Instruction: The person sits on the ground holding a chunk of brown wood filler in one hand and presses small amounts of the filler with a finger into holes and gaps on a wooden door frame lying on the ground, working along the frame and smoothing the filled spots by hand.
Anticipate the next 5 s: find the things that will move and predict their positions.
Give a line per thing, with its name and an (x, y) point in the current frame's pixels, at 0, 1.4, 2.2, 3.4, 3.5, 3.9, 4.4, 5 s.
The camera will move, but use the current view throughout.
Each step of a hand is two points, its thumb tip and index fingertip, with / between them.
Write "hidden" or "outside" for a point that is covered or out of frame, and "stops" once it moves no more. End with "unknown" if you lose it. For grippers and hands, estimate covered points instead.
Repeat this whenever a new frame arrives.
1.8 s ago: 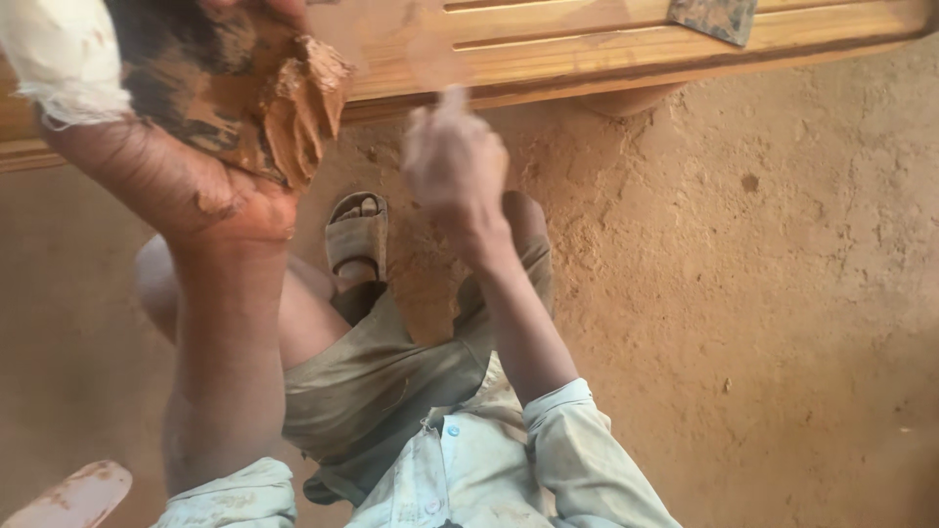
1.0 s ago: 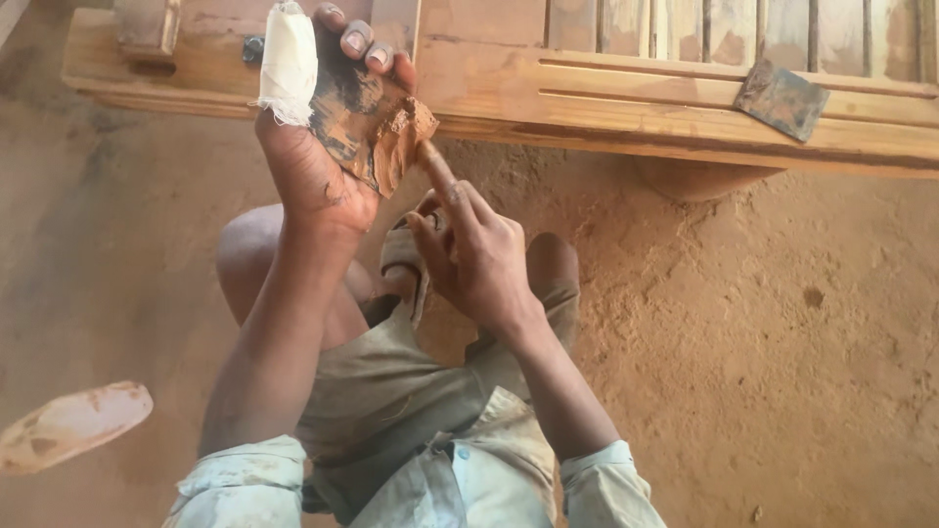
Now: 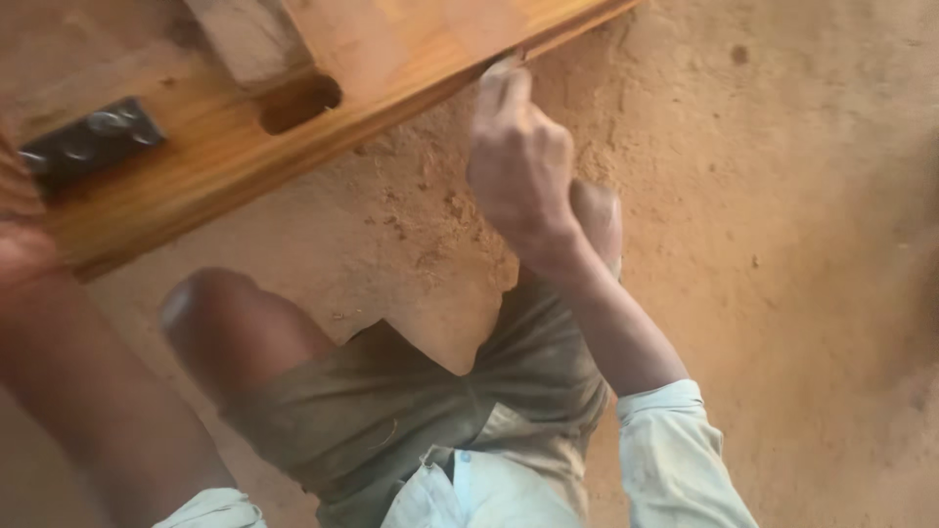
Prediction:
dark metal scraper plate loaded with brown wood filler: (9, 176) outside (140, 184) (137, 309) (137, 312) (145, 329) (165, 296) (146, 333)
left hand: outside outside outside outside/(42, 275) outside/(39, 279) (5, 340)/(50, 290) (32, 299)/(66, 255) (15, 339)/(57, 298)
right hand: (493, 108)/(505, 57) (479, 119)/(518, 55) (355, 243)/(334, 170) (429, 125)/(492, 57) (430, 114)/(492, 42) (407, 108)/(445, 62) (274, 334)/(228, 278) (395, 152)/(446, 78)

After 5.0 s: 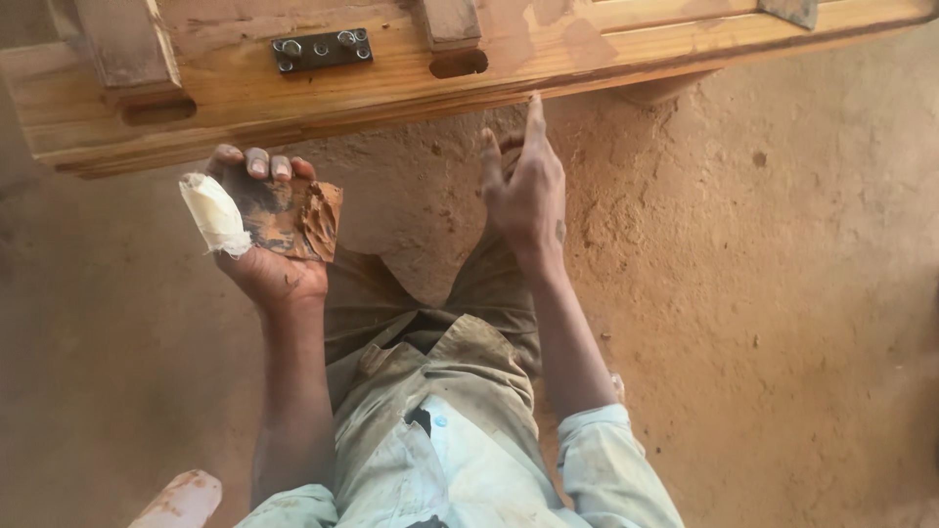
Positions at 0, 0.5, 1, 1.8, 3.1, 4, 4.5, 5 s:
dark metal scraper plate loaded with brown wood filler: (282, 214) (265, 224) (281, 223) (345, 204) (334, 202) (317, 207) (319, 208) (328, 210)
left hand: (205, 183)/(237, 166) (176, 195)/(221, 180) (195, 194)/(241, 179) (266, 165)/(306, 146) (255, 162)/(295, 146) (235, 170)/(281, 159) (236, 171)/(284, 159) (244, 168)/(292, 155)
right hand: (488, 144)/(539, 101) (496, 120)/(539, 91) (488, 130)/(537, 91) (496, 131)/(527, 81) (460, 139)/(488, 95) (456, 112)/(538, 85) (482, 124)/(557, 87) (415, 138)/(446, 119)

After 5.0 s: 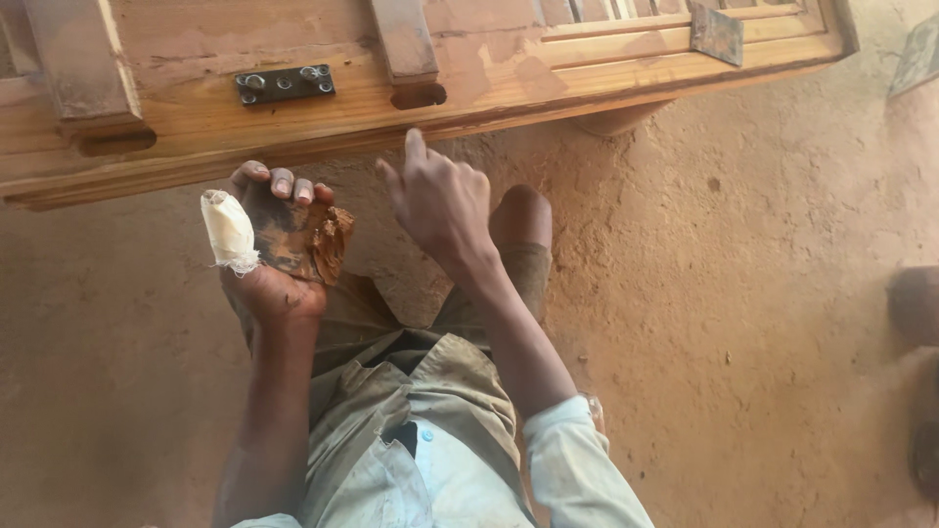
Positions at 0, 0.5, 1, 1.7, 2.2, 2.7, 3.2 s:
dark metal scraper plate loaded with brown wood filler: (296, 235) (290, 209) (277, 230) (297, 226) (293, 220) (298, 206) (297, 205)
left hand: (211, 195)/(260, 182) (218, 177)/(247, 155) (204, 198)/(238, 186) (236, 191)/(255, 175) (229, 184)/(257, 171) (208, 174)/(247, 156) (204, 165)/(248, 149)
right hand: (383, 166)/(413, 147) (342, 276)/(324, 224) (429, 168)/(467, 125) (399, 155)/(422, 122) (397, 142)/(431, 109) (342, 270)/(324, 215) (346, 274)/(337, 249)

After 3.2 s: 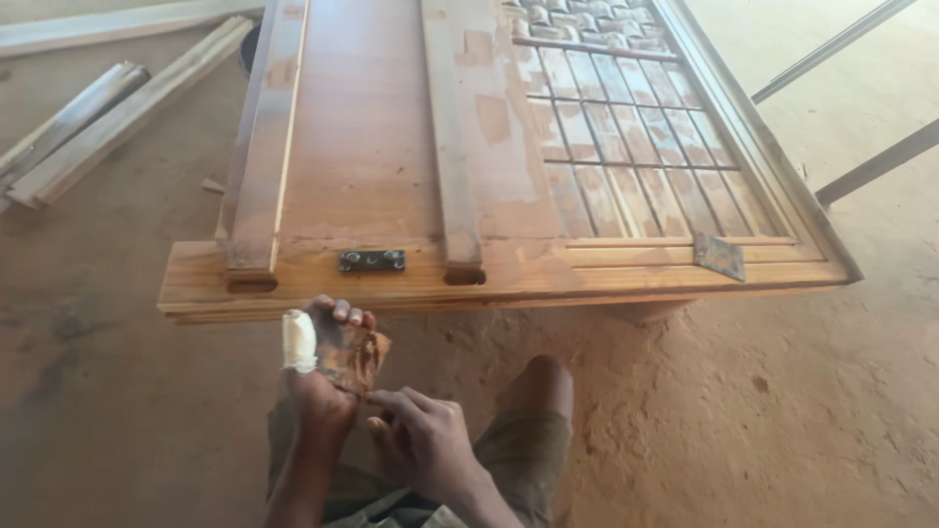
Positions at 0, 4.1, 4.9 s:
dark metal scraper plate loaded with brown wood filler: (349, 353) hidden (238, 254)
right hand: (373, 422)/(371, 397) (378, 345)/(393, 296) (430, 345)/(474, 312)

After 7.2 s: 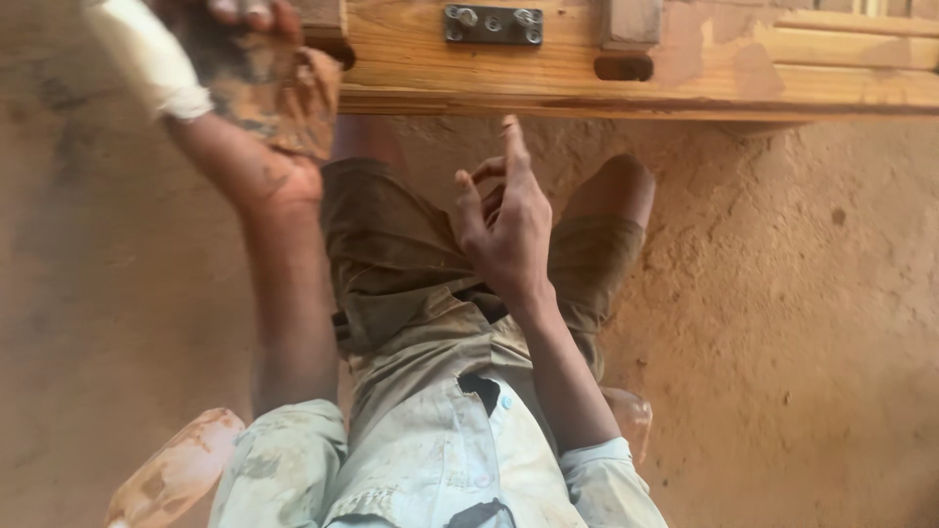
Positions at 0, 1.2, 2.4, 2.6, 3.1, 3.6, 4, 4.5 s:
dark metal scraper plate loaded with brown wood filler: (261, 85) (258, 107) (302, 122) (295, 121) (302, 122) (303, 132) (298, 129) (296, 141)
left hand: (157, 39)/(212, 7) (145, 59)/(209, 43) (189, 70)/(259, 60) (189, 74)/(255, 62) (201, 75)/(263, 62) (200, 85)/(258, 67) (187, 79)/(248, 55) (182, 99)/(239, 72)
right hand: (462, 180)/(511, 119) (430, 131)/(469, 116) (431, 146)/(498, 98) (411, 146)/(454, 99) (429, 148)/(468, 104) (485, 142)/(541, 107) (414, 177)/(437, 109) (385, 242)/(367, 197)

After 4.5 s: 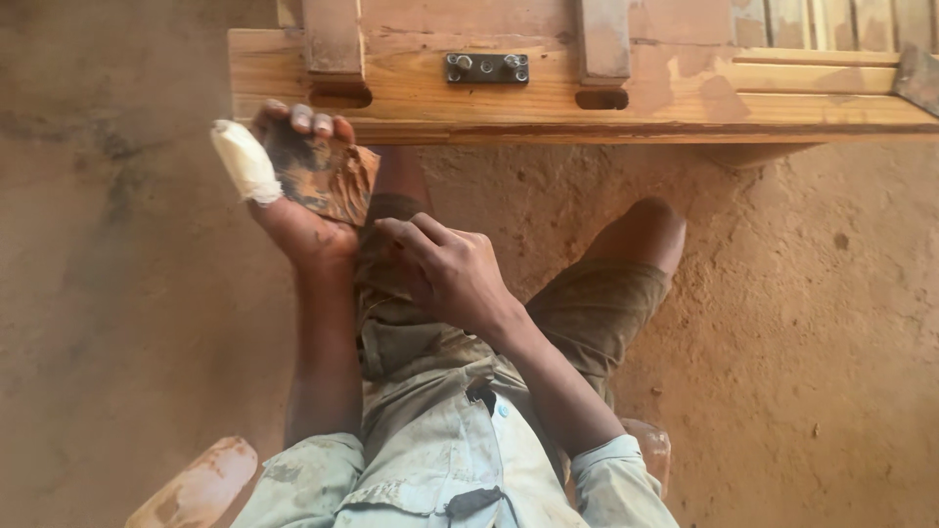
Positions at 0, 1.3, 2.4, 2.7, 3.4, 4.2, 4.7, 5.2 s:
dark metal scraper plate loaded with brown wood filler: (318, 172) (233, 200) (282, 201) (283, 202) (284, 201) (287, 211) (315, 205) (348, 201)
left hand: (225, 138)/(274, 115) (129, 187)/(186, 163) (182, 180)/(241, 161) (186, 182)/(243, 166) (187, 179)/(251, 166) (204, 191)/(261, 177) (231, 186)/(289, 169) (264, 167)/(317, 152)
right hand: (396, 261)/(380, 218) (419, 157)/(470, 124) (432, 213)/(474, 164) (404, 190)/(460, 144) (419, 192)/(445, 144) (388, 256)/(394, 200) (384, 296)/(392, 230) (410, 268)/(421, 209)

